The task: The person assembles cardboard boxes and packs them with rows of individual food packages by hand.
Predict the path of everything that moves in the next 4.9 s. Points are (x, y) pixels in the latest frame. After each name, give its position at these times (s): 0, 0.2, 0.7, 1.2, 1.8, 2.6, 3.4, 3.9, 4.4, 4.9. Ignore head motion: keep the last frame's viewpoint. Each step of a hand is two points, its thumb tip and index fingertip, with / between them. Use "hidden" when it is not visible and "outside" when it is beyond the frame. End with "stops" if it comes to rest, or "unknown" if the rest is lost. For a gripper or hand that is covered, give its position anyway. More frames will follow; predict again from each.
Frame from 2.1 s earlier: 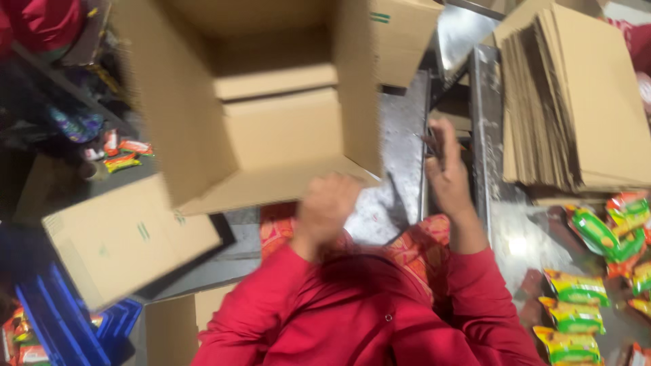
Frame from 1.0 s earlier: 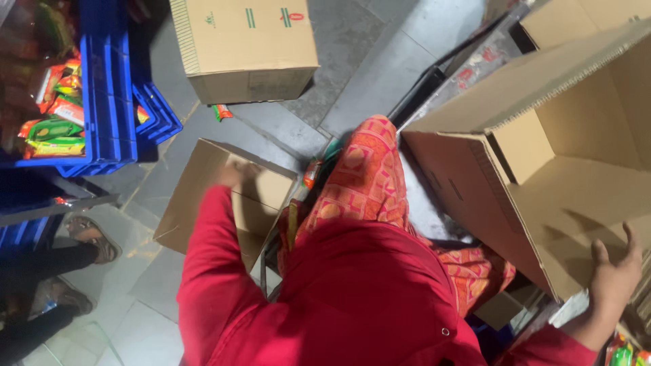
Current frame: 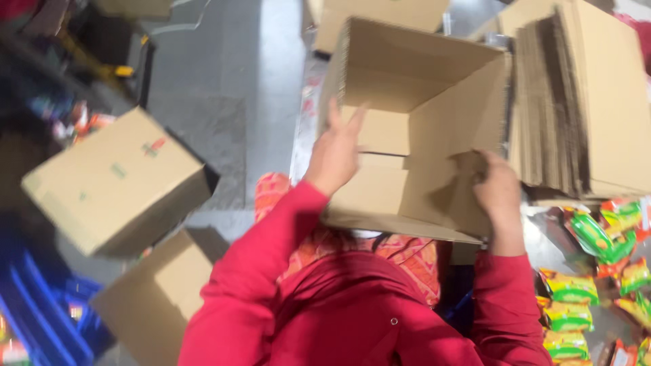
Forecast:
large open cardboard box: (412, 137) (398, 143) (389, 143) (384, 146) (380, 133) (373, 137) (389, 138) stops
row of green-yellow snack packs: (570, 320) (570, 320) (570, 320) (570, 320) (570, 320) (570, 320) (570, 320) (592, 350) (566, 321) (577, 321)
left hand: (361, 146)/(363, 102) (311, 139)/(325, 109) (339, 154)/(301, 127) (316, 149)/(321, 137) (319, 140)/(316, 109) (369, 225)/(373, 206) (535, 289)/(575, 266) (557, 340)/(617, 339) (533, 324)/(602, 315) (540, 324)/(600, 312)
right hand: (480, 174)/(479, 148) (489, 180)/(492, 154) (494, 169)/(498, 145) (504, 182)/(510, 165) (451, 153)/(460, 125) (393, 228)/(395, 207) (575, 345)/(597, 343) (565, 365)/outside (575, 364)/(609, 358) (549, 350)/(607, 334)

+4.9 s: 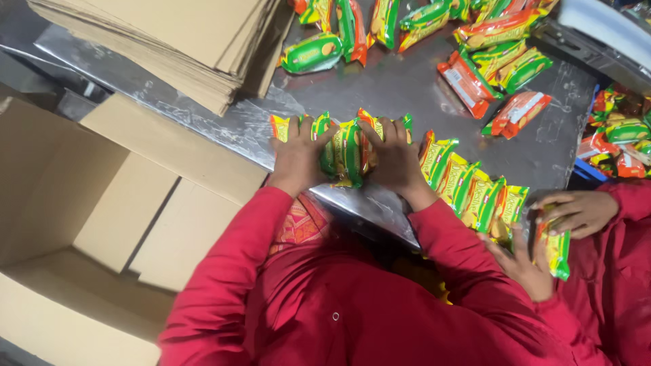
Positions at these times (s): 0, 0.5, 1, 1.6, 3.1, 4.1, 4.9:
row of green-yellow snack packs: (343, 147) (222, 198) (207, 269) (221, 254) (190, 282) (190, 282) hidden
row of green-yellow snack packs: (473, 193) (473, 193) (473, 193) (473, 193) (381, 162) (191, 248) (198, 282)
left hand: (335, 186)/(336, 128) (225, 244)/(192, 200) (217, 294)/(189, 270) (199, 266)/(182, 250) (364, 200)/(369, 136) (212, 284)/(166, 242) (201, 313)/(176, 284)
right hand: (364, 181)/(361, 126) (251, 199)/(213, 175) (194, 258)/(182, 255) (240, 243)/(218, 235) (410, 175)/(425, 145) (241, 231)/(201, 205) (214, 259)/(183, 260)

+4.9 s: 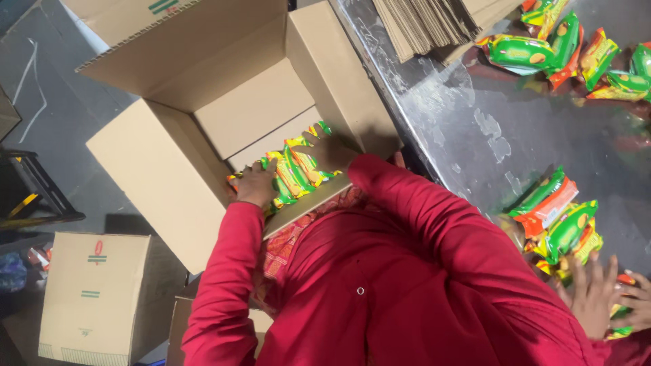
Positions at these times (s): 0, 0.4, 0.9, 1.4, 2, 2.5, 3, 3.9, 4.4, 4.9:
row of green-yellow snack packs: (288, 171) (306, 173) (316, 168) (316, 168) (316, 168) (316, 168) (316, 168) (316, 168) (316, 168) hidden
row of green, yellow and orange snack packs: hidden hidden hidden hidden (490, 139) (494, 147) (489, 149) (490, 145) (328, 131) (296, 183)
left hand: (278, 196)/(272, 160) (281, 184)/(270, 157) (382, 171)/(384, 143) (460, 147)/(470, 115) (486, 151)/(502, 102) (486, 170)/(517, 119) (485, 171)/(520, 121) (480, 173)/(516, 112) (332, 181)/(313, 121) (298, 210)/(276, 164)
right hand: (312, 161)/(291, 145) (470, 119)/(469, 113) (520, 54)/(531, 36) (517, 131)/(522, 114) (496, 157)/(518, 117) (527, 159)/(556, 139) (549, 160)/(566, 141) (519, 186)/(547, 126) (370, 155)/(356, 109) (322, 187)/(300, 156)

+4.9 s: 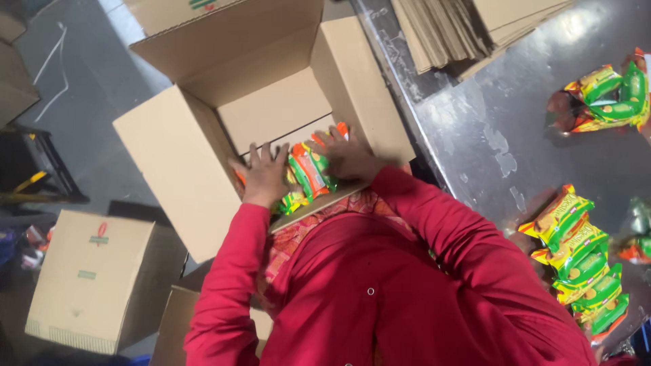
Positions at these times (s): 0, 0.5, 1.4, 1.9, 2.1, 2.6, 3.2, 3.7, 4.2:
row of green, yellow and orange snack packs: (300, 171) (312, 154) (309, 151) (309, 151) (309, 151) (309, 151) hidden hidden hidden
row of green-yellow snack packs: (570, 244) (570, 244) (566, 193) (548, 167) (518, 148) (461, 133) (303, 159) (311, 157) (315, 170)
left hand: (301, 194)/(285, 147) (302, 182)/(287, 142) (538, 177)/(572, 135) (531, 174)/(574, 136) (508, 165)/(551, 125) (439, 158)/(473, 119) (316, 191)/(297, 162) (306, 167)/(288, 144) (292, 182)/(280, 157)
right hand: (326, 175)/(309, 142) (450, 113)/(453, 102) (530, 193)/(569, 163) (573, 201)/(622, 185) (526, 198)/(579, 158) (491, 165)/(527, 128) (345, 182)/(334, 139) (341, 139)/(334, 106) (483, 79)/(475, 62)

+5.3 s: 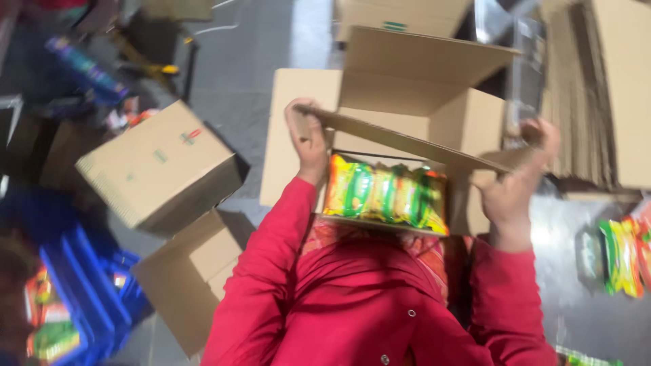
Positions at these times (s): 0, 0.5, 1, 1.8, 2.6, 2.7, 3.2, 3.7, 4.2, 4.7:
flat cardboard divider sheet: (412, 142) (430, 154) (410, 150) (414, 144) (390, 152) (388, 155) (385, 161) (389, 160) (392, 163) (421, 171)
left hand: (315, 116)/(307, 102) (356, 145)/(353, 132) (345, 136)/(338, 127) (371, 148)/(384, 115) (353, 158)/(355, 156) (352, 159)/(356, 158) (352, 172)/(362, 169) (375, 170)/(385, 164) (378, 190)/(386, 164) (411, 182)/(428, 144)
right hand: (474, 163)/(529, 127) (490, 170)/(518, 139) (487, 170)/(487, 145) (438, 166)/(453, 135) (407, 164)/(410, 164) (406, 165)/(408, 160) (405, 175)/(406, 167) (402, 176)/(404, 169) (400, 176)/(405, 169) (446, 201)/(458, 176)

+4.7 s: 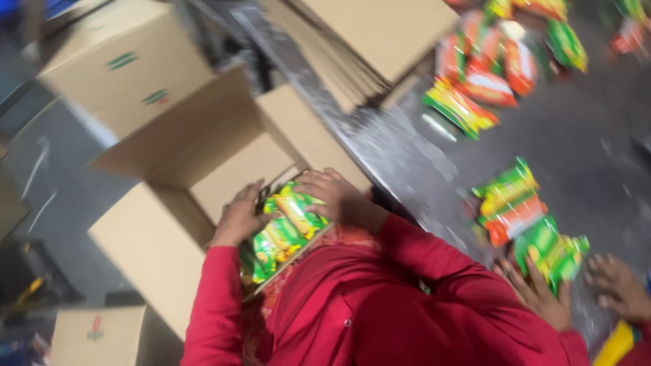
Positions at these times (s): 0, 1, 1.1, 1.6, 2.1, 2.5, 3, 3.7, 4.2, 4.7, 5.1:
row of green, yellow and orange snack packs: (529, 224) (459, 179) (448, 174) (447, 169) (447, 171) (447, 164) (444, 160) (272, 176) (247, 197) stops
single yellow-green snack pack: (460, 109) (460, 109) (460, 109) (533, 151) (489, 173) hidden hidden hidden hidden hidden hidden
left hand: (278, 218)/(262, 180) (439, 199)/(454, 163) (426, 198)/(438, 160) (425, 196)/(430, 152) (422, 200)/(446, 144) (424, 197)/(448, 138) (424, 195)/(437, 136) (286, 218)/(254, 173) (244, 214)/(227, 187) (244, 219)/(233, 191) (246, 221)/(240, 185)
right hand: (307, 212)/(296, 188) (484, 183)/(503, 164) (482, 158)/(502, 137) (530, 170)/(555, 148) (455, 211)/(464, 161) (453, 202)/(469, 147) (447, 196)/(465, 142) (301, 200)/(275, 158) (265, 198)/(251, 182) (272, 186)/(251, 162) (263, 193)/(245, 176)

